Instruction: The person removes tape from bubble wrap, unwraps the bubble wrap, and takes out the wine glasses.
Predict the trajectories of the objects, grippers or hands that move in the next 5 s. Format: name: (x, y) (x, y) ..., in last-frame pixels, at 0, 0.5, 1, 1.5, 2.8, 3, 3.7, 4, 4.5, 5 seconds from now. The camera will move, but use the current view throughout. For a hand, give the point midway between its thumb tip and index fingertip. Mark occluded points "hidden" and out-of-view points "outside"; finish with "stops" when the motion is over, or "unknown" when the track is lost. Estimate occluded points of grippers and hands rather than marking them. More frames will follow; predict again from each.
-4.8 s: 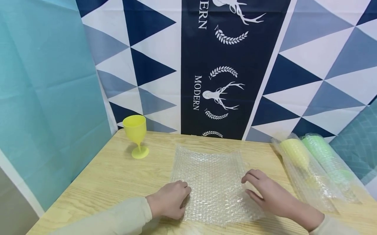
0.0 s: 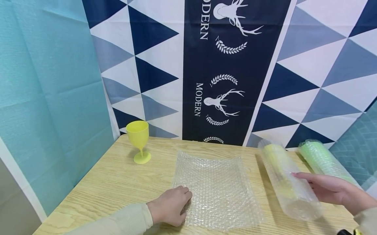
yellow plastic wine glass: hidden hidden (230, 161) (214, 166) (214, 168) stops
clear bubble wrap sheet: hidden hidden (235, 179) (216, 182) (215, 185) stops
left hand: (192, 208) (190, 208) (191, 207) (192, 207) (207, 182) (208, 180) (213, 182) (213, 182) stops

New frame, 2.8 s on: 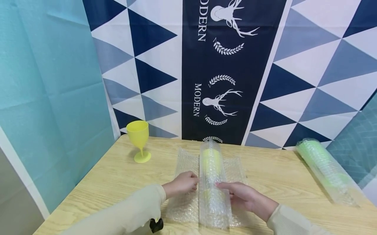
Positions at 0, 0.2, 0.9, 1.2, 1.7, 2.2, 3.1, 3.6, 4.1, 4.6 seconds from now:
left hand: (206, 180) (207, 178) (211, 180) stops

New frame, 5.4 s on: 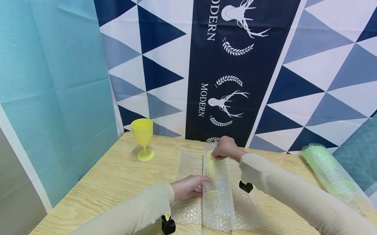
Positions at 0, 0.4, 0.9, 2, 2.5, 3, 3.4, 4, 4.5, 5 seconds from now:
clear bubble wrap sheet: (217, 185) (218, 185) (220, 186) (227, 187) (227, 188) (227, 187) (226, 188) (227, 187) (224, 188) (222, 188)
left hand: (217, 182) (217, 183) (217, 183) (217, 183) (217, 183) (217, 182) (217, 183) (216, 183) (210, 174) (221, 183)
right hand: (221, 156) (223, 157) (234, 162) (257, 169) (245, 179) (242, 209) (246, 217) (246, 220) stops

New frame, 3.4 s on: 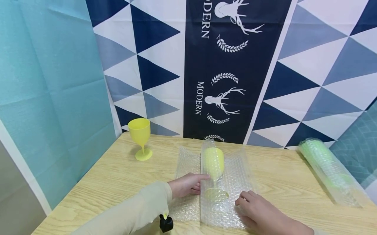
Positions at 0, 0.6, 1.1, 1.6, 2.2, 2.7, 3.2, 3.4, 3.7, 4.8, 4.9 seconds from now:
clear bubble wrap sheet: (224, 185) (224, 185) (222, 185) (220, 185) (216, 185) stops
left hand: (215, 180) (214, 181) (207, 171) (218, 181) (197, 205) (189, 209) (191, 208) (191, 208) (191, 206) (214, 166) (215, 163)

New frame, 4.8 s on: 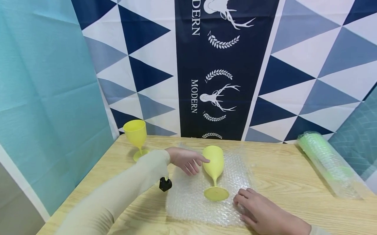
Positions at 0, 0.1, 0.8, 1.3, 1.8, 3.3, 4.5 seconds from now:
yellow plastic wine glass: (213, 164) (213, 164) (213, 165) (212, 165) (213, 165) (217, 172) (214, 180)
left hand: (211, 164) (212, 161) (217, 152) (222, 150) (224, 150) (228, 151) (225, 166)

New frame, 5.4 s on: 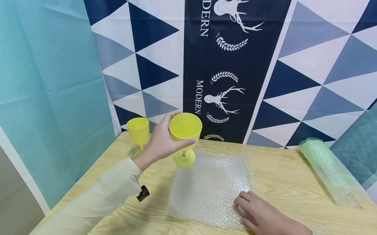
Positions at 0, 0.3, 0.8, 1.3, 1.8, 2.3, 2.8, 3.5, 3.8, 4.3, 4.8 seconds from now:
yellow plastic wine glass: (185, 136) (174, 129) (167, 134) stops
left hand: (194, 126) (182, 120) (174, 125) (173, 126) (172, 131) (170, 144) (175, 156) (186, 162) (194, 174) (192, 201) (187, 212)

